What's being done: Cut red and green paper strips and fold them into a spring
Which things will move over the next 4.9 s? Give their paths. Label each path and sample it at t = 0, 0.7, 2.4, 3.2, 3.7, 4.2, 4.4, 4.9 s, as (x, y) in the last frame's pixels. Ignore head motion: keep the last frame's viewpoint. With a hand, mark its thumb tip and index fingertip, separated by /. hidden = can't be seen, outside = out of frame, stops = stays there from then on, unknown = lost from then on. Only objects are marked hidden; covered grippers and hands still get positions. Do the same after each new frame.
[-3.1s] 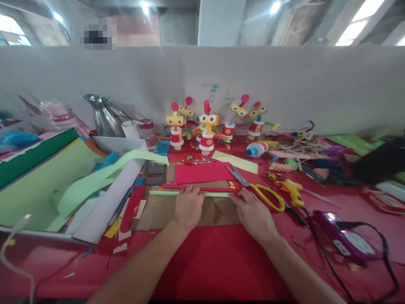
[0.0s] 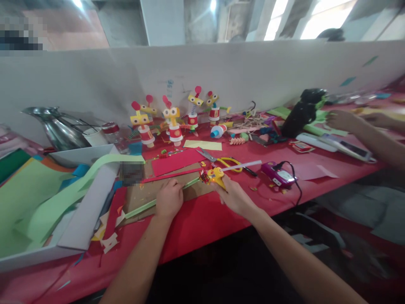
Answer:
narrow folded green paper strip: (165, 198) (165, 198) (166, 197) (166, 184) (157, 186) (157, 170) (154, 165) (133, 169)
yellow hot glue gun: (215, 176) (210, 179) (248, 152) stops
left hand: (181, 187)/(185, 186) (183, 188)/(186, 187) (182, 185)/(183, 184) (176, 182)/(181, 179) (164, 182)/(170, 178) (170, 179)/(170, 173) (180, 181)/(181, 179) (150, 170)/(149, 173)
right hand: (213, 183)/(217, 187) (208, 187)/(211, 187) (241, 154)/(245, 149) (182, 178)/(182, 179) (206, 159)/(205, 160) (189, 176)/(187, 179) (186, 176)/(184, 179) (183, 185)/(183, 190)

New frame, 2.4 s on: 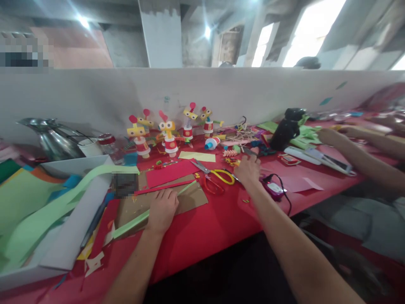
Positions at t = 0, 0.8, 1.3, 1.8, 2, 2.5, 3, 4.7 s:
narrow folded green paper strip: (158, 210) (159, 197) (150, 198) (151, 182) (148, 178) (127, 181) (181, 186) (173, 203)
left hand: (175, 197)/(177, 196) (169, 194)/(174, 192) (157, 195)/(163, 191) (163, 192)/(163, 185) (173, 193)/(175, 192) (143, 183)/(143, 185) (176, 198)/(175, 201) (154, 213)/(158, 207)
right hand: (233, 167)/(236, 162) (175, 191)/(175, 192) (199, 172)/(198, 173) (183, 188)/(180, 191) (179, 189)/(177, 192) (176, 197)/(176, 202) (174, 194)/(175, 199) unknown

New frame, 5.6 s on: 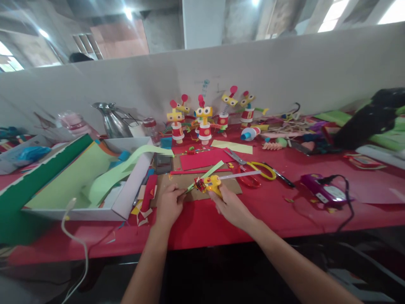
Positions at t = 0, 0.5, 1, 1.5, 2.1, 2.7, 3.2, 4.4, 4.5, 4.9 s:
narrow folded green paper strip: (199, 181) (199, 181) (194, 185) (196, 184) (200, 182) (199, 183) (200, 180) (226, 158) (227, 160) (217, 161)
yellow hot glue gun: (212, 183) (219, 179) (225, 172) (237, 168) (257, 160) (242, 167) (272, 154) (283, 162) stops
left hand: (184, 194)/(187, 190) (183, 193)/(187, 189) (183, 193)/(187, 189) (181, 192)/(185, 189) (181, 192)/(185, 189) (180, 193)/(185, 190) (179, 192)/(183, 189) (197, 172)/(201, 173) (194, 172)/(199, 174) (183, 172)/(190, 172)
right hand: (211, 192)/(212, 193) (218, 187)/(219, 188) (226, 181)/(226, 179) (236, 176)/(237, 176) (252, 167)/(253, 170) (242, 173)/(243, 174) (265, 159)/(264, 164) (210, 167)/(209, 167) (214, 164)/(214, 164) (229, 156)/(232, 156)

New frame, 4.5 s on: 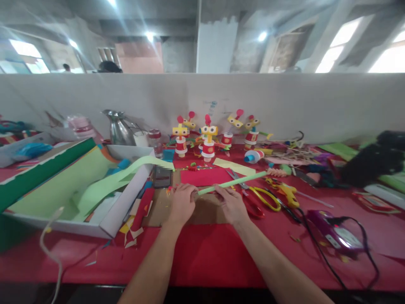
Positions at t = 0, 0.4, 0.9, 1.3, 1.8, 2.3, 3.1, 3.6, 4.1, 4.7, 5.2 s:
narrow folded green paper strip: (229, 183) (219, 183) (206, 175) (167, 194) (190, 179) (229, 195) (196, 171) (220, 188) (204, 184) (219, 193) (218, 185)
left hand: (194, 192)/(199, 194) (182, 190)/(189, 190) (182, 186)/(185, 179) (204, 191)/(203, 191) (170, 176)/(166, 178) (205, 192)/(200, 191) (177, 178)/(173, 179) (206, 192)/(202, 189) (191, 185)/(184, 182) (201, 188)/(196, 186) (190, 183)/(185, 183)
right hand: (216, 187)/(216, 186) (232, 180)/(235, 180) (234, 181)/(237, 181) (208, 195)/(207, 195) (230, 183)/(230, 182) (209, 194)/(208, 193) (239, 180)/(241, 179) (213, 190)/(208, 191) (232, 180)/(232, 182) (215, 188)/(213, 187) (230, 182)/(229, 181)

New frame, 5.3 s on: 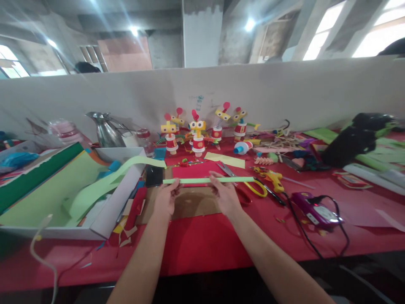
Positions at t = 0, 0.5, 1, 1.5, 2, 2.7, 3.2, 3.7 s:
narrow folded green paper strip: (208, 180) (198, 176) (180, 180) (173, 177) (170, 179) (172, 181) (170, 182) (170, 178)
left hand: (181, 180)/(177, 180) (171, 178)/(167, 179) (182, 179)/(180, 176) (177, 179)/(173, 175) (183, 181)/(179, 180) (167, 175)/(166, 177) (163, 173)/(164, 176) (177, 179)/(175, 180)
right hand: (211, 177)/(210, 174) (221, 173)/(222, 175) (213, 178)/(214, 178) (215, 178)/(216, 178) (199, 191)/(195, 190) (198, 193)/(196, 197) (200, 193)/(197, 197) (196, 195)/(200, 205)

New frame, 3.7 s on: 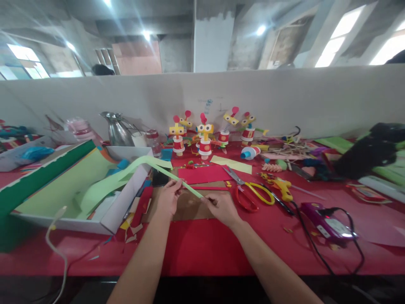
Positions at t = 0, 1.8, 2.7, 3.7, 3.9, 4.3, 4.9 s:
narrow folded green paper strip: (177, 179) (192, 178) (188, 166) (171, 180) (170, 180) (169, 179) (172, 181)
narrow folded red paper strip: (201, 188) (201, 188) (192, 165) (172, 178) (172, 179) (170, 177) (172, 181)
left hand: (184, 180)/(182, 181) (173, 177)/(169, 178) (191, 183)/(186, 182) (191, 182)/(190, 183) (191, 181)/(190, 182) (189, 181)/(189, 182) (154, 173)/(154, 171)

